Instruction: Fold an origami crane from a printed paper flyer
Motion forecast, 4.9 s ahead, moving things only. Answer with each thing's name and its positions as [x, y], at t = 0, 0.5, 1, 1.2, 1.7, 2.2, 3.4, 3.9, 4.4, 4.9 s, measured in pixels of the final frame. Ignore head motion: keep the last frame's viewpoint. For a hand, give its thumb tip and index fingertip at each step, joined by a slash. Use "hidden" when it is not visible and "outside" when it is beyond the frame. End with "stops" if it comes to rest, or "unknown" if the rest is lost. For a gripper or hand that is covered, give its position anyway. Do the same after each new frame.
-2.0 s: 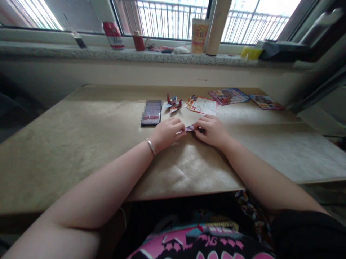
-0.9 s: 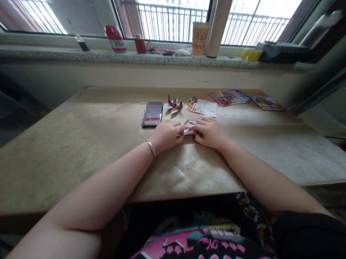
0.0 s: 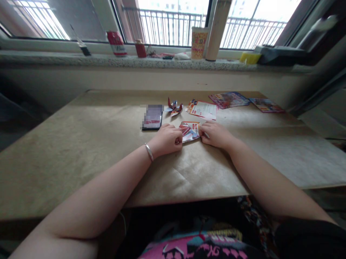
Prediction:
printed paper flyer square: [190, 132] [189, 136] [190, 137] [189, 137] [191, 136] [192, 140] [191, 136] [189, 136] [190, 130] [191, 125]
left hand: [180, 144]/[179, 144] [182, 142]/[188, 132] [186, 151]/[188, 133] [187, 151]/[188, 132] [186, 146]/[188, 132] [187, 147]/[187, 129] [185, 144]/[187, 136] [177, 138]/[178, 136] [173, 138]/[178, 135] [178, 139]/[181, 120]
right hand: [203, 137]/[201, 137] [205, 134]/[201, 135] [201, 132]/[197, 131] [198, 135]/[192, 128] [205, 123]/[198, 126] [199, 144]/[195, 133] [199, 139]/[196, 129] [203, 141]/[197, 136] [206, 137]/[202, 137] [206, 130]/[207, 135]

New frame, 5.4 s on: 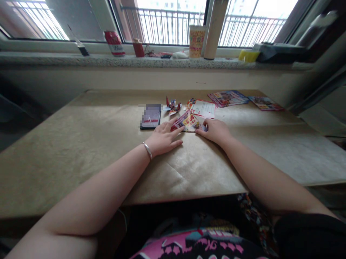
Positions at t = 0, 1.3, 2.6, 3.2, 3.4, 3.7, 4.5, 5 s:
left hand: [182, 142]/[183, 127] [182, 141]/[178, 116] [184, 138]/[185, 142] [181, 134]/[176, 138] [180, 133]/[177, 134] [178, 132]/[176, 134] [176, 131]/[174, 133] [175, 131]/[173, 132]
right hand: [196, 131]/[204, 128] [202, 128]/[204, 128] [199, 138]/[198, 139] [199, 138]/[198, 140] [198, 138]/[197, 140] [197, 137]/[195, 138] [195, 136]/[192, 135] [195, 135]/[192, 136]

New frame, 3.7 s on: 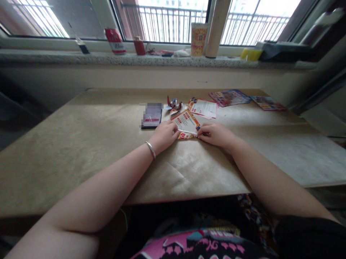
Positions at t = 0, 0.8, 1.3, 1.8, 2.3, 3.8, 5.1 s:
left hand: [180, 131]/[177, 134] [178, 130]/[175, 133] [177, 130]/[174, 132] [177, 129]/[177, 129] [180, 134]/[181, 134] [189, 145]/[192, 134] [188, 143]/[193, 133]
right hand: [199, 137]/[196, 138] [196, 136]/[193, 135] [197, 135]/[193, 135] [197, 135]/[194, 136] [197, 134]/[194, 135] [199, 134]/[196, 135] [207, 136]/[200, 136]

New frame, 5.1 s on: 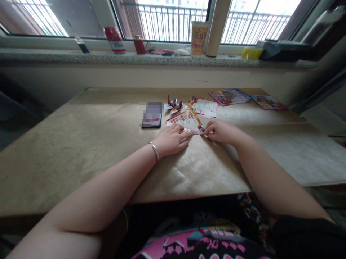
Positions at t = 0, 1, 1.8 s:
right hand: [207, 135]/[200, 135] [207, 130]/[200, 131] [199, 136]/[195, 137]

